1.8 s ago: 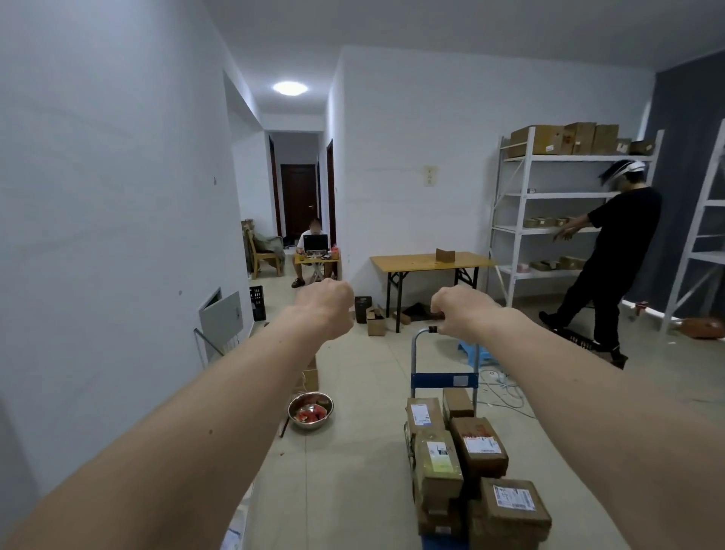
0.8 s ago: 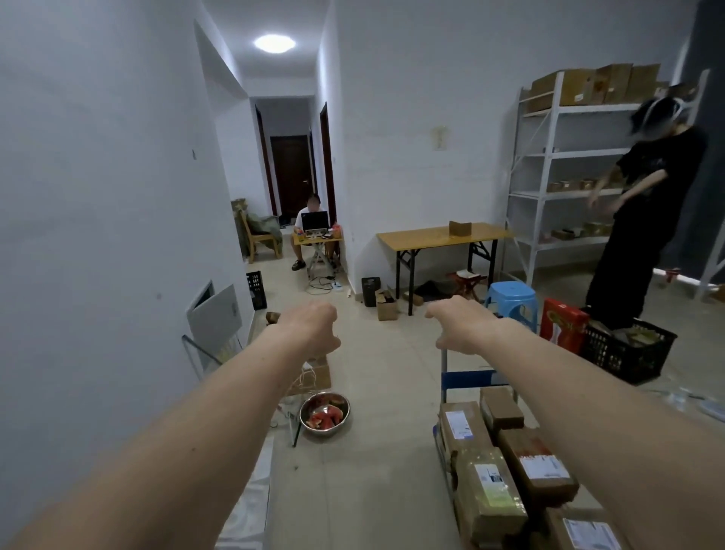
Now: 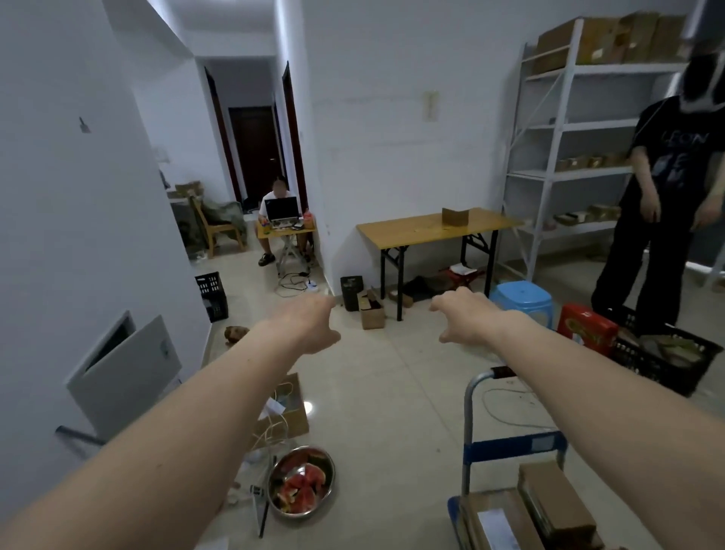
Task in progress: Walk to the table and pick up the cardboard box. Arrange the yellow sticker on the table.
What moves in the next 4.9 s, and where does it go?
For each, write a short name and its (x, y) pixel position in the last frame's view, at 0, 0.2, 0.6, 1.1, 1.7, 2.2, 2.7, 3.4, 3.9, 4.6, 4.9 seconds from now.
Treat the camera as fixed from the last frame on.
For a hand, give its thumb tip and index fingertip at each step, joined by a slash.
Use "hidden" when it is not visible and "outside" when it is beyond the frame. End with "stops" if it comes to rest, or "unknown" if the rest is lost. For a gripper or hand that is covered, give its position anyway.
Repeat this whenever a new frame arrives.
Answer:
left hand: (339, 330)/(337, 297) (340, 279)/(335, 267) (368, 251)/(366, 246) (398, 220)/(396, 219) (413, 204)/(412, 202) (438, 196)/(437, 195) (452, 195)/(450, 194) (456, 193)/(454, 193) (450, 203)/(450, 203) (444, 222)/(442, 221) (446, 227)/(443, 225)
right hand: (441, 334)/(435, 311) (419, 285)/(415, 266) (424, 257)/(422, 246) (430, 227)/(428, 219) (433, 208)/(434, 204) (449, 199)/(447, 192) (464, 199)/(462, 194) (464, 196)/(461, 191) (459, 202)/(454, 201) (452, 215)/(448, 216) (453, 229)/(449, 227)

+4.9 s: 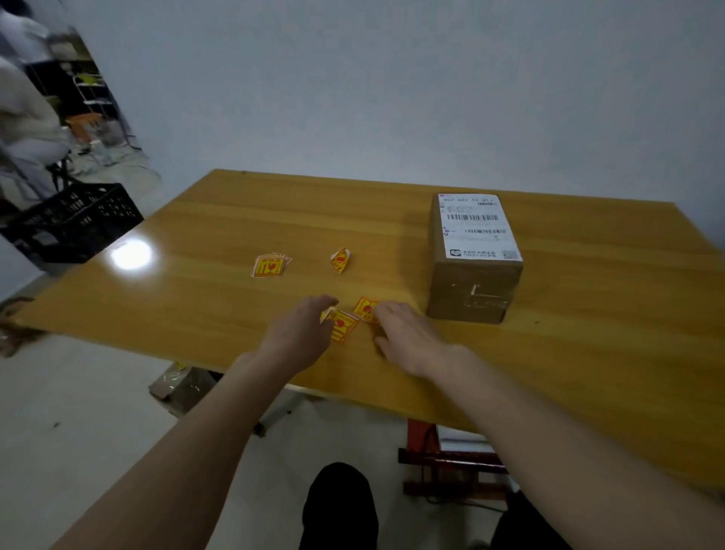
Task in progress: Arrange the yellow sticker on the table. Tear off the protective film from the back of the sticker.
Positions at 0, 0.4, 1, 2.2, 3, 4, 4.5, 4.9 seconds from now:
yellow and red sticker: (367, 310) (370, 314) (381, 323) (432, 358) (432, 393) (414, 360) (411, 353) (407, 347)
left hand: (331, 318)/(336, 297) (336, 343)/(339, 318) (381, 336)/(360, 322) (401, 337)/(416, 351) (428, 382)/(429, 374) (425, 387)/(411, 352) (404, 370)/(406, 368) (400, 364)/(403, 365)
right hand: (377, 336)/(373, 313) (384, 318)/(378, 304) (415, 362)/(387, 334) (428, 352)/(431, 349) (437, 362)/(441, 365) (422, 359)/(428, 365) (421, 359)/(423, 373) (410, 358)/(414, 372)

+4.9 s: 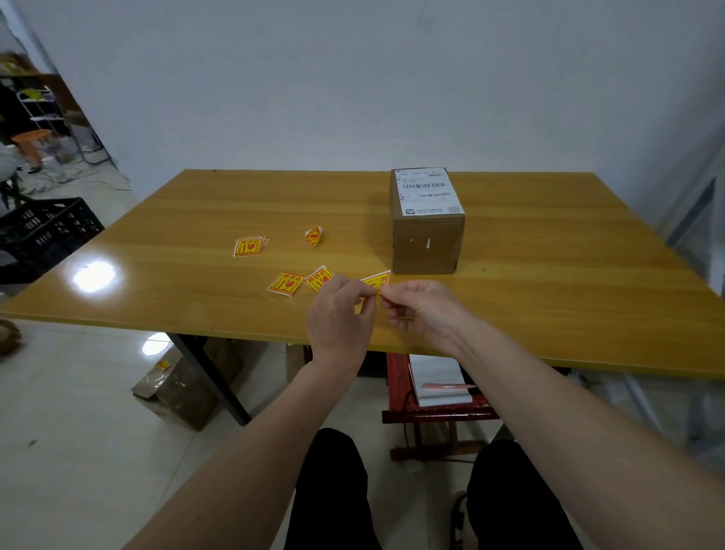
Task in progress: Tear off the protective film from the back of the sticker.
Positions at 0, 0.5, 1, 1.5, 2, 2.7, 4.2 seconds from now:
yellow and red sticker: (375, 285) (378, 284) (380, 293) (387, 294) (383, 292) (374, 298) (397, 284)
left hand: (370, 299)/(372, 298) (374, 297)/(376, 295) (371, 310)/(381, 302) (380, 309)/(389, 310) (382, 317)/(384, 308) (375, 300)/(379, 296) (385, 303)/(392, 306)
right hand: (377, 290)/(381, 298) (384, 292)/(381, 297) (386, 293)/(388, 298) (394, 294)/(398, 292) (387, 296)/(397, 302) (380, 298)/(382, 301) (390, 298)/(392, 306)

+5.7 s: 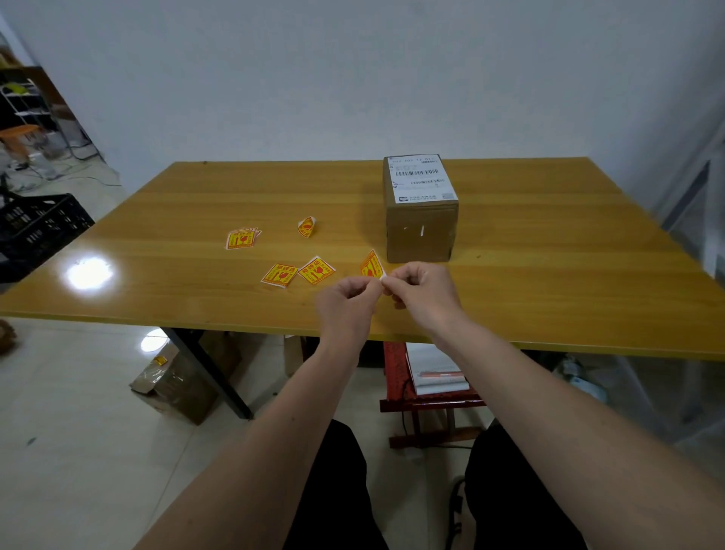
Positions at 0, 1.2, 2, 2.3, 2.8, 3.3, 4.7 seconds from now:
yellow and red sticker: (373, 269) (395, 280) (401, 279) (401, 288) (400, 282) (401, 287) (408, 304)
white sticker backing film: hidden hidden hidden hidden (409, 283) (413, 287) (415, 302)
left hand: (379, 281)/(388, 284) (376, 264)/(386, 278) (398, 283)/(399, 289) (398, 288)/(395, 298) (394, 280)/(391, 290) (392, 284)/(386, 293) (404, 301)/(415, 288)
right hand: (381, 279)/(382, 290) (399, 282)/(398, 289) (392, 290)/(403, 296) (398, 286)/(410, 297) (406, 279)/(422, 291) (414, 284)/(429, 297) (412, 289)/(423, 296)

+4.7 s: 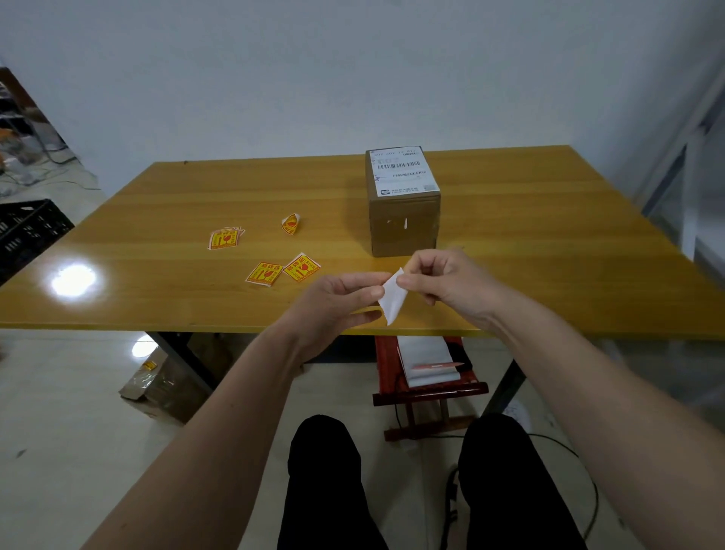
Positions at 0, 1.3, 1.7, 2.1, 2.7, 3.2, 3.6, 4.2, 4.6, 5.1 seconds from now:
yellow and red sticker: (391, 297) (388, 282) (387, 275) (384, 277) (385, 270) (383, 267) (380, 264) (383, 262) (384, 260) (361, 256)
white sticker backing film: (398, 295) (404, 282) (406, 275) (406, 276) (409, 272) (413, 269) (411, 265) (419, 263) (421, 269) (454, 274)
left hand: (387, 294)/(398, 281) (385, 266)/(390, 274) (379, 260)/(387, 268) (375, 261)/(385, 268) (374, 257)/(384, 264) (366, 256)/(374, 260) (364, 254)/(370, 258) (365, 252)/(374, 263) (366, 252)/(374, 262) (342, 248)/(349, 259)
right hand: (395, 281)/(406, 288) (404, 272)/(418, 282) (412, 266)/(422, 277) (410, 273)/(420, 284) (402, 264)/(414, 288) (413, 265)/(422, 285) (413, 263)/(421, 282) (407, 282)/(413, 281) (407, 285)/(408, 283) (437, 281)/(439, 281)

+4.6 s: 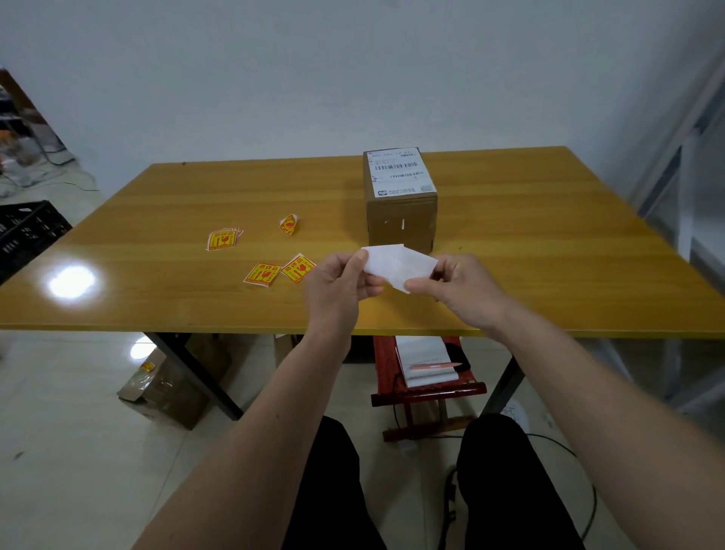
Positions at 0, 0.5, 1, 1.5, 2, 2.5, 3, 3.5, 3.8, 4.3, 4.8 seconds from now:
yellow and red sticker: (381, 261) (359, 257) (385, 258) (409, 268) (430, 267) (412, 284) (406, 289) (404, 296) (403, 300) (403, 301) (406, 290)
white sticker backing film: (417, 269) (449, 275) (415, 301) stops
left hand: (363, 253)/(371, 262) (339, 248)/(346, 260) (368, 256)/(370, 254) (410, 280)/(404, 255) (417, 298)/(394, 250) (413, 266)/(414, 262) (418, 273)/(416, 269) (417, 279)/(414, 277) (418, 283)/(412, 281) (409, 280)/(416, 279) (394, 275)/(377, 271)
right hand: (404, 285)/(405, 283) (433, 281)/(435, 281) (456, 284)/(454, 263) (411, 269)/(414, 282) (425, 268)/(441, 273) (419, 287)/(433, 278) (419, 266)/(423, 276) (417, 274)/(422, 286) (417, 281)/(419, 292) (414, 278)/(421, 290) (413, 279)/(413, 290)

